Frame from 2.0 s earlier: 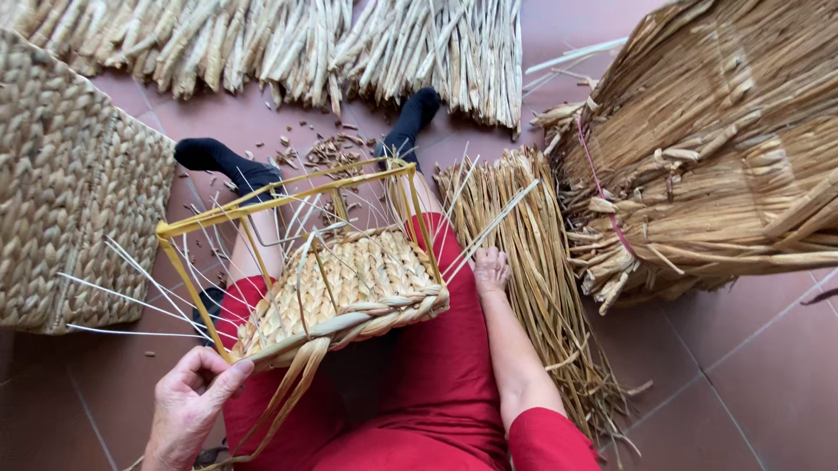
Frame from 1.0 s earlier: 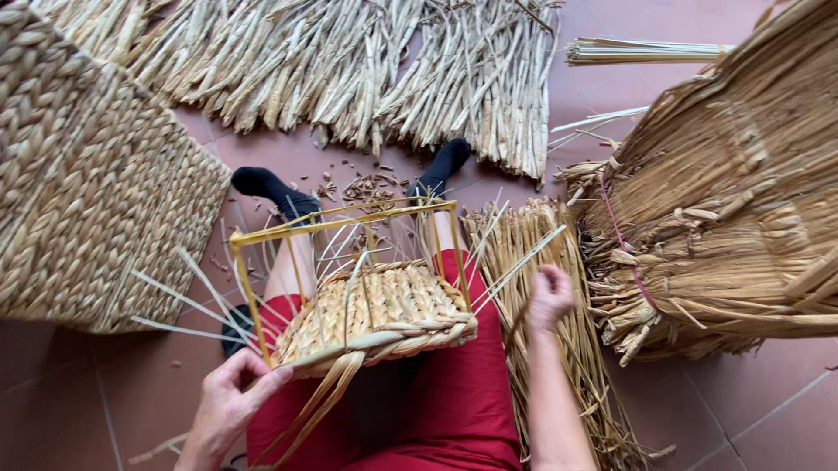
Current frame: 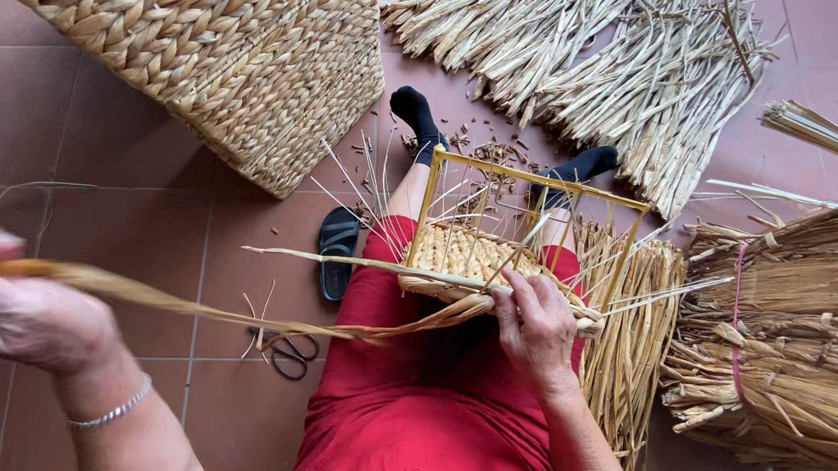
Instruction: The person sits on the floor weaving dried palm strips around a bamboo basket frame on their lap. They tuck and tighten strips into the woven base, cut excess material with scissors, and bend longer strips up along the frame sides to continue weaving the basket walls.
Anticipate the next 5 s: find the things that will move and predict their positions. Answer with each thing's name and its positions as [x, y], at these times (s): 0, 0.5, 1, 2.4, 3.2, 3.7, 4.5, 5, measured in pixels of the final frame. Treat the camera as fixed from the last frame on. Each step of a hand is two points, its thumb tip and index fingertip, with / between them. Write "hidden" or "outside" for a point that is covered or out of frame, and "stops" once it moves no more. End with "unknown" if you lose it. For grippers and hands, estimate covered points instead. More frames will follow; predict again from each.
partly woven basket with yellow frame: [511, 255] [505, 237] [506, 240] [507, 242] [505, 244] [506, 242] [501, 243] [498, 241]
long dried palm strip: [249, 321] [295, 247] [363, 263] [339, 199] [367, 261] [366, 224] [279, 255] [322, 256]
left hand: [17, 228]/[32, 216] [462, 284]/[459, 268] [478, 296]/[477, 286] [434, 291]/[444, 281] [407, 276]/[435, 293] [444, 271]/[430, 216] [355, 280]/[343, 258] [381, 304]/[383, 294]
right hand: [494, 292]/[504, 271] [492, 300]/[494, 296] [495, 307]/[497, 304] [477, 288]/[479, 279] [469, 277]/[473, 267] [464, 285]/[460, 279] [471, 267]/[506, 230] [454, 301]/[446, 271]

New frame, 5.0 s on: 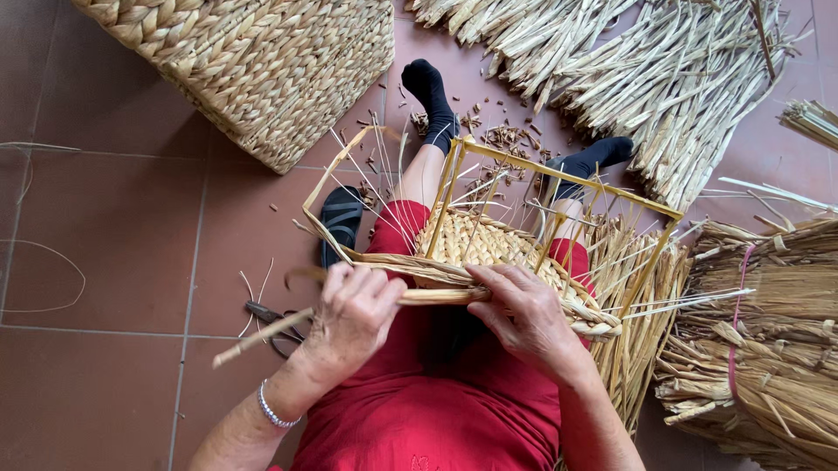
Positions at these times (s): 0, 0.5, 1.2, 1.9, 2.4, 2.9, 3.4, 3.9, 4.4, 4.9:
left hand: [397, 300]/[400, 291] [453, 263]/[456, 254] [443, 309]/[453, 304] [400, 285]/[387, 286] [290, 247]/[269, 226] [395, 323]/[390, 306] [331, 296]/[316, 280] [389, 296]/[400, 279] [426, 232]/[448, 191] [358, 213]/[366, 225]
right hand: [475, 302]/[470, 271] [483, 278]/[476, 277] [467, 268]/[470, 265] [464, 264]/[470, 270] [462, 270]/[478, 251] [457, 280]/[451, 265] [429, 292]/[425, 272] [461, 251]/[472, 232] [427, 259]/[435, 252] [603, 292]/[607, 288]

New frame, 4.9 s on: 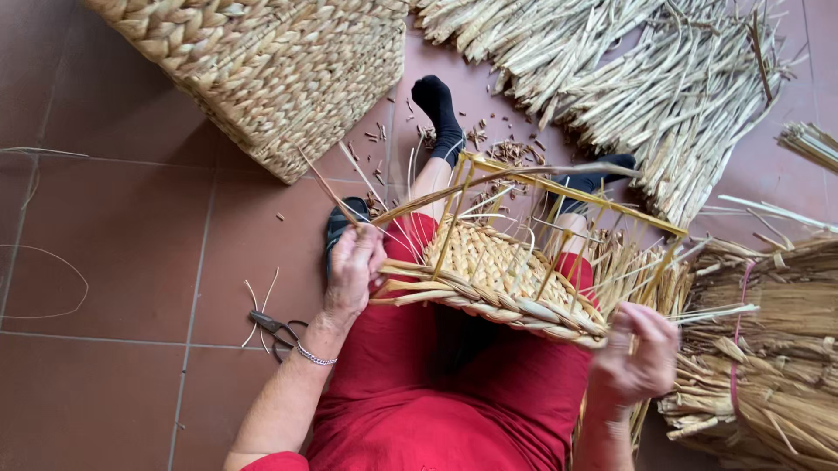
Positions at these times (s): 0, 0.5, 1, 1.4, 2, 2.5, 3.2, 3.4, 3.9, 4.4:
left hand: [373, 229]/[380, 240] [306, 220]/[336, 233] [289, 225]/[329, 221] [380, 248]/[383, 252] [365, 243]/[376, 233] [352, 260]/[374, 250] [425, 282]/[412, 276] [420, 278]/[405, 280] [414, 289]/[395, 275] [411, 285]/[410, 275]
right hand: [618, 312]/[621, 308] [612, 351]/[607, 335] [611, 352]/[651, 353] [509, 320]/[534, 297] [514, 319]/[534, 310] [440, 259]/[453, 249] [446, 263]/[457, 257] [447, 260]/[457, 259] [450, 268]/[456, 263] [448, 266]/[452, 270]

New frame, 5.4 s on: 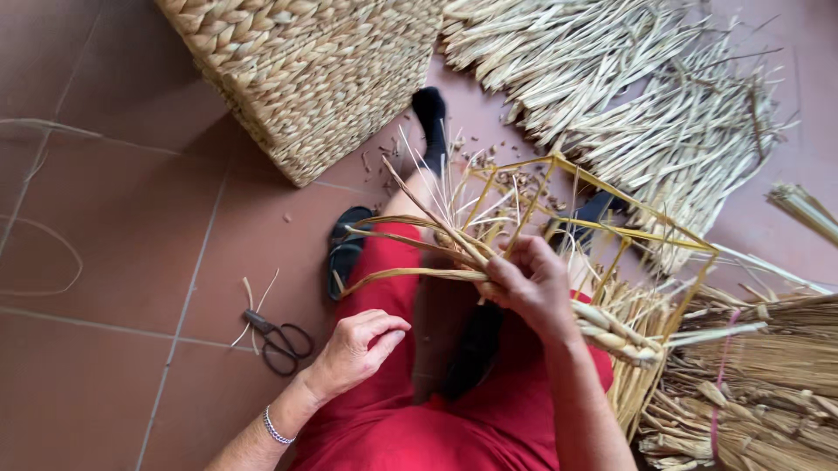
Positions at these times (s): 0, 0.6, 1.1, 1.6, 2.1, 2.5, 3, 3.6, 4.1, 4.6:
partly woven basket with yellow frame: [576, 268] [507, 213] [492, 254] [487, 245] [476, 245] [479, 245] [481, 242] [490, 242] [484, 246] [476, 244]
left hand: [401, 329]/[404, 318] [388, 200]/[373, 184] [401, 243]/[378, 222] [500, 306]/[508, 297] [565, 312]/[568, 302] [559, 303]/[564, 310] [531, 305]/[552, 306] [518, 309]/[522, 289] [497, 317]/[506, 312] [451, 339]/[449, 322]
right hand: [493, 263]/[499, 251] [644, 279]/[641, 260] [590, 323]/[599, 301] [580, 311]/[586, 294] [579, 313]/[576, 297] [569, 310]/[566, 301] [568, 305]/[568, 293] [570, 312]/[567, 305] [564, 301]/[563, 303] [559, 313]/[561, 309]

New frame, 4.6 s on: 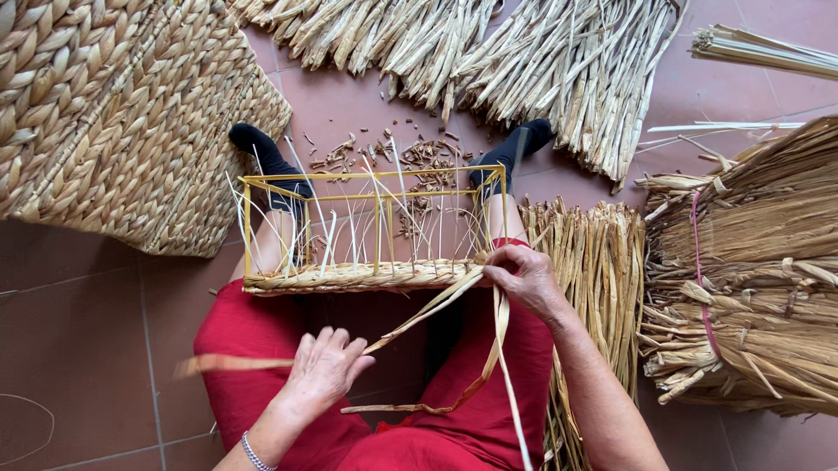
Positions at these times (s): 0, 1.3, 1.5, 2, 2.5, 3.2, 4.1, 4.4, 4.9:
left hand: [372, 350]/[364, 334] [471, 299]/[475, 282] [469, 309]/[469, 285] [456, 318]/[448, 304] [427, 249]/[429, 241] [434, 253]/[452, 268] [396, 284]/[388, 278] stops
right hand: [487, 271]/[489, 266] [490, 249]/[492, 252] [487, 250]/[490, 250] [482, 253]/[476, 253] [481, 268]/[476, 264] [478, 258]/[475, 256] [471, 254]/[470, 251] [488, 240]/[482, 213] [466, 172]/[464, 171]

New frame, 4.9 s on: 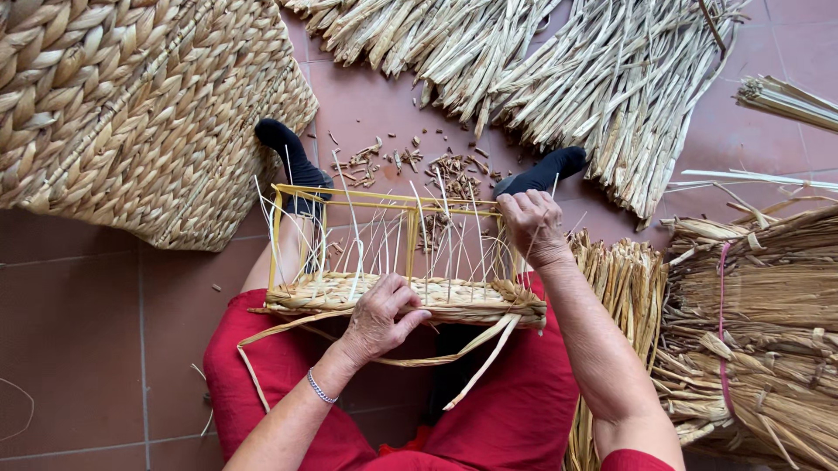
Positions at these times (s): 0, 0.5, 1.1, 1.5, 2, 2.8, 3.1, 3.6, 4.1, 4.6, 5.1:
partly woven basket with yellow frame: [403, 264] [410, 261] [414, 255] [415, 250] [415, 254] [418, 250] [421, 247] [419, 244] [412, 244] stops
left hand: [426, 313]/[412, 306] [420, 204]/[423, 209] [425, 193]/[425, 204] [425, 185]/[422, 204] [429, 206]/[426, 216] [409, 178]/[403, 180] [416, 181]/[412, 190] [381, 156]/[372, 159] [338, 177]/[336, 178] [297, 156]/[288, 132] [293, 188]/[297, 184]
right hand: [504, 203]/[503, 201] [494, 195]/[495, 196] [468, 202]/[470, 188] [437, 198]/[441, 184] [425, 201]/[432, 195] [427, 183]/[435, 196] [434, 192]/[439, 190] [413, 186]/[416, 183] [396, 180]/[397, 181] [358, 174]/[366, 180] [368, 176]/[377, 178]

